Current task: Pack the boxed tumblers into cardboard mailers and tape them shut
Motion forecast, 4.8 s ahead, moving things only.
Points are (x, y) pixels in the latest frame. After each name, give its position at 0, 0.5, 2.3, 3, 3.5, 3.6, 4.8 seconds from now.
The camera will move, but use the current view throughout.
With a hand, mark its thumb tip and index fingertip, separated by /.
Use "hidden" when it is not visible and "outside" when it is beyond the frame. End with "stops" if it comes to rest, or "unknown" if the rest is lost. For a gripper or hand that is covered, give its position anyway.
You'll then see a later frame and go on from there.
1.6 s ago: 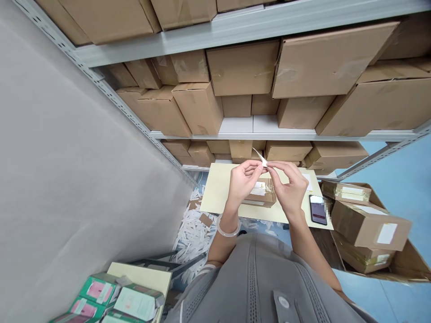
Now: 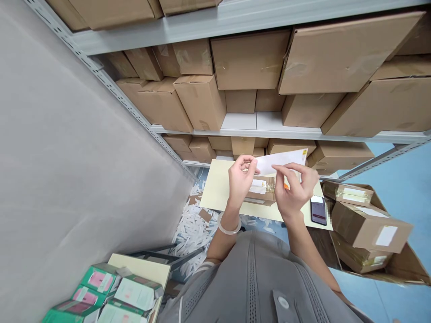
white shipping label: (281, 162) (263, 158) (270, 166) (269, 166) (259, 171) (257, 171) (261, 167)
left hand: (260, 161)/(258, 162) (266, 164)/(266, 166) (229, 166)/(227, 170) unknown
right hand: (279, 170)/(273, 164) (270, 169)/(263, 161) (291, 160)/(290, 164) (286, 157)/(285, 159) (272, 162)/(273, 164) (269, 163)/(270, 165) (276, 166)/(279, 166)

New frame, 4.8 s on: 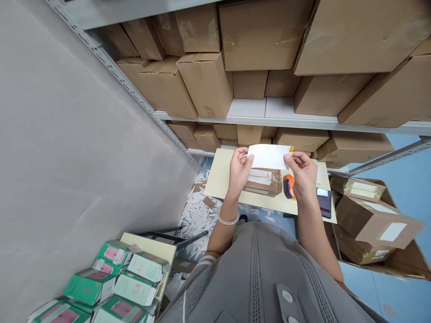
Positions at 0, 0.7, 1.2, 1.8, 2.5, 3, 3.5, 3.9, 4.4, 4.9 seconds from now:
white shipping label: (269, 156) (270, 156) (271, 157) (271, 157) (272, 158) (271, 160) (267, 165) (260, 174) stops
left hand: (255, 153)/(251, 152) (254, 151)/(251, 150) (255, 152)/(252, 151) (256, 153)/(252, 152) (256, 153)/(251, 152) (256, 154)/(251, 154) (255, 161)/(251, 161) (250, 171)/(249, 170) stops
right hand: (285, 156)/(289, 157) (287, 155)/(290, 155) (288, 156)/(292, 156) (288, 157)/(292, 156) (289, 158)/(292, 158) (288, 159)/(291, 159) (281, 165)/(283, 166) (271, 175)/(272, 177) stops

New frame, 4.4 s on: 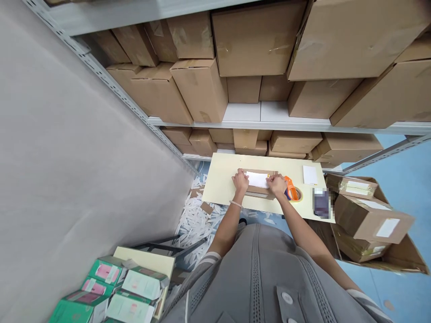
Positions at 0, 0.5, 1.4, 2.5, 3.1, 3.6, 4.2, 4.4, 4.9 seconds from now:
white shipping label: (257, 179) (257, 179) (257, 179) (258, 180) (257, 180) (257, 180) (257, 176) (257, 170) hidden
left hand: (246, 177)/(244, 172) (246, 177)/(245, 173) (246, 176)/(244, 172) (253, 184)/(250, 174) (255, 185)/(253, 174) (238, 184)/(236, 174) (242, 193)/(241, 180) (240, 186)/(239, 176) (241, 183)/(240, 174)
right hand: (269, 179)/(269, 181) (268, 179)/(269, 182) (270, 178)/(272, 179) (261, 187)/(263, 177) (261, 186)/(264, 177) (279, 192)/(280, 179) (278, 192)/(281, 180) (282, 187)/(283, 179) (276, 185)/(276, 179)

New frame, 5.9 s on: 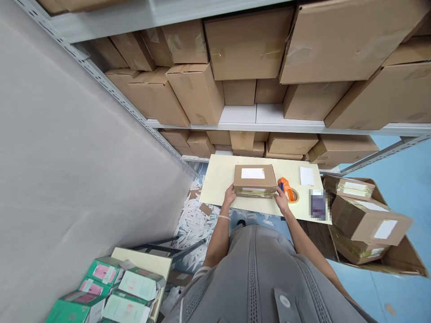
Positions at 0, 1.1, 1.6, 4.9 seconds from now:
taped brown cardboard mailer: (255, 180) (255, 181) (254, 180) (272, 179)
left hand: (237, 194)/(238, 183) (236, 180)/(232, 175) (233, 178)/(232, 175) unknown
right hand: (275, 196)/(271, 185) (277, 184)/(280, 176) (272, 185)/(276, 176) (302, 185)/(299, 184)

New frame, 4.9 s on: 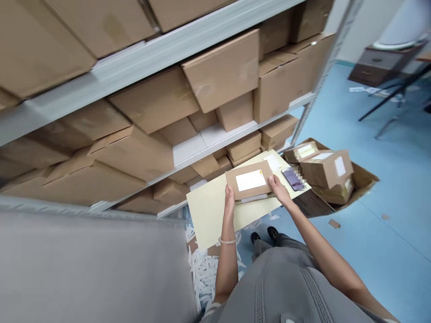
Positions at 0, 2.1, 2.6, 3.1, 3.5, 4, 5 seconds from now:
white shipping label: (254, 197) (326, 150) stops
taped brown cardboard mailer: (250, 182) (317, 150) stops
right hand: (271, 177)/(269, 175) (369, 123)/(367, 123) (394, 154)/(388, 152) (367, 167)/(359, 165) (344, 223)/(333, 220) outside outside

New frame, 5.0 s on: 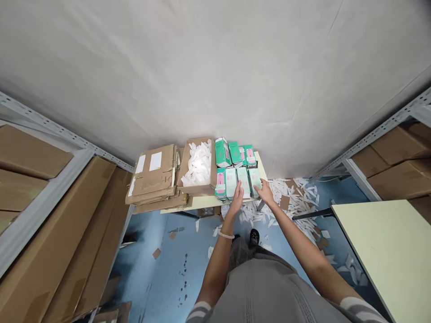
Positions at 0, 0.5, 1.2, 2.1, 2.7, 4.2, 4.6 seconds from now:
green and pink tumbler box: (255, 182) (255, 182) (281, 181) outside outside outside outside
left hand: (243, 187)/(242, 182) (232, 167)/(234, 165) (280, 172)/(288, 179) outside outside outside outside
right hand: (255, 186)/(260, 180) (248, 186)/(261, 182) (281, 187)/(286, 183) outside outside outside outside

